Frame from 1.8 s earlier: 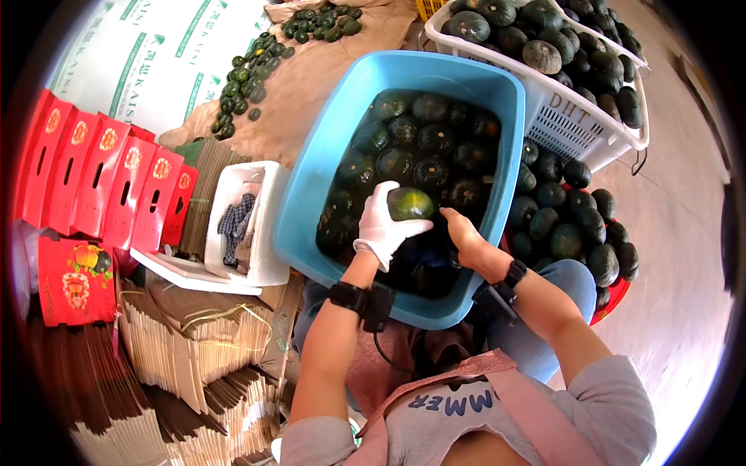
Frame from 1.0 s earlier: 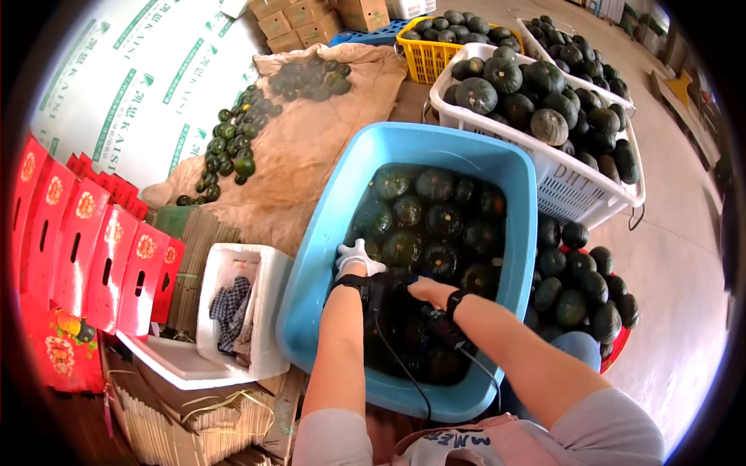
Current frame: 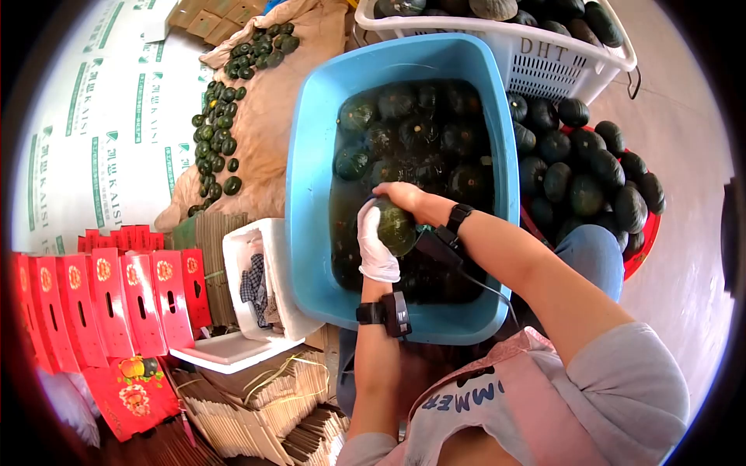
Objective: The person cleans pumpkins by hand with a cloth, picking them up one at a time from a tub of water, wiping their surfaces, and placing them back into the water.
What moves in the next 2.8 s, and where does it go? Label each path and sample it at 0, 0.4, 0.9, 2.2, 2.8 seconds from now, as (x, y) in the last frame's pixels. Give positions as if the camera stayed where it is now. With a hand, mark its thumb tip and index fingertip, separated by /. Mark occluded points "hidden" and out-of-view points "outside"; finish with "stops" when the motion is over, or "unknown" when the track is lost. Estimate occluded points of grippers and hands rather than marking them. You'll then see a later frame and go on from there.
blue cloth: (391, 189) (401, 182) (408, 174) (431, 219) (439, 216)
dark green pumpkin: (393, 227) (370, 205) (379, 219) (252, 162) hidden
left hand: (364, 207)/(376, 196) (357, 204)/(353, 194) (344, 215)/(367, 194) (250, 198)/(271, 183) (411, 186)/(383, 159)
right hand: (374, 189)/(374, 200) (378, 207)/(387, 186) (388, 189)/(395, 189) (426, 216)/(423, 211) (430, 208)/(434, 200)

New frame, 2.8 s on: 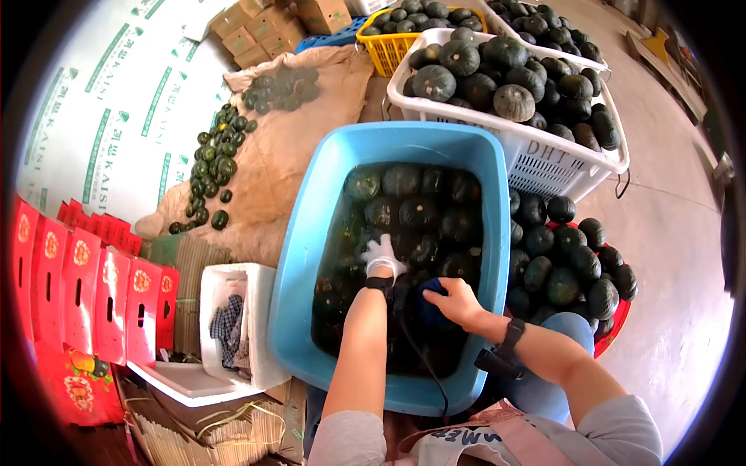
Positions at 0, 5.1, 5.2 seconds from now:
blue cloth: (430, 298) hidden (447, 301)

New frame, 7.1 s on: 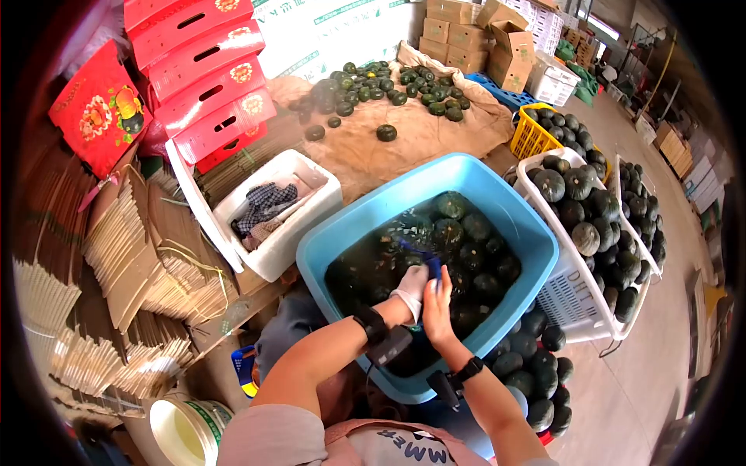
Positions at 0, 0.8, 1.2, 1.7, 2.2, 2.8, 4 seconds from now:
blue cloth: (430, 263) (435, 334) (452, 279) (463, 288) (473, 297) (449, 299) hidden
dark green pumpkin: (420, 277) (440, 314) (433, 293) (452, 321) (447, 304) (442, 315) hidden
left hand: (430, 265)/(431, 271) (446, 298)/(426, 260) (444, 285)/(430, 274) (468, 330)/(462, 306) (458, 309)/(450, 282) (448, 330)/(434, 273) (424, 273)/(408, 243)
right hand: (434, 277)/(435, 268) (458, 282)/(438, 286) (454, 299)/(441, 287) (472, 286)/(441, 290) (467, 289)/(455, 285) (460, 297)/(443, 295) (445, 292)/(449, 291)

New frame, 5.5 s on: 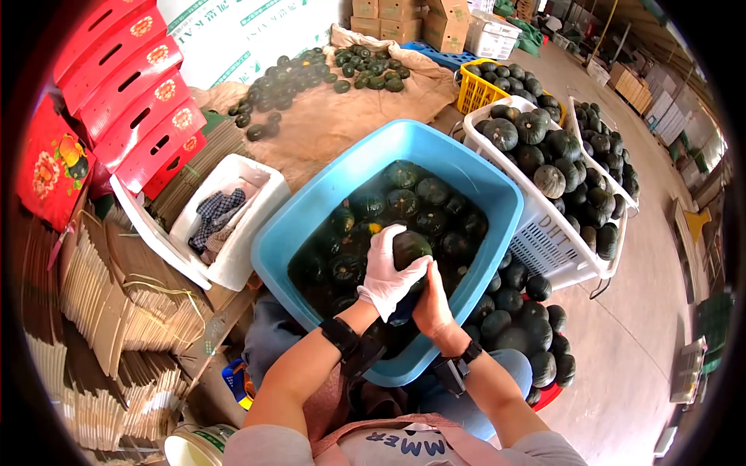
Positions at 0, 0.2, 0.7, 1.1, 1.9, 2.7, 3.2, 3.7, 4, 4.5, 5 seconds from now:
blue cloth: (404, 306) (438, 250) (428, 243) (396, 249) (413, 251) (402, 309) (395, 292) (390, 279) (393, 257) (414, 258) hidden
dark green pumpkin: (409, 253) (418, 259) (401, 265) (398, 286) (405, 285) (356, 216) (330, 88) hidden hidden hidden hidden
dark green pumpkin: hidden hidden hidden hidden hidden hidden hidden (370, 266) (384, 275) (419, 289) (424, 261)
left hand: (422, 254)/(402, 226) (415, 255)/(398, 230) (382, 238)/(394, 238) (397, 261)/(396, 253) (397, 269)/(407, 270) (334, 207)/(340, 208) (367, 275)/(352, 265) (371, 261)/(377, 250) (378, 231)/(396, 248) (429, 278)/(425, 264) (427, 260)/(409, 230)
right hand: (431, 260)/(412, 248) (419, 266)/(430, 242) (417, 260)/(417, 252) (407, 265)/(398, 255) (412, 264)/(408, 250) (406, 301)/(412, 285) (375, 288)/(379, 288) (393, 250)/(384, 252) (380, 283)/(383, 260) (431, 247)/(411, 258) (449, 248)/(423, 247)

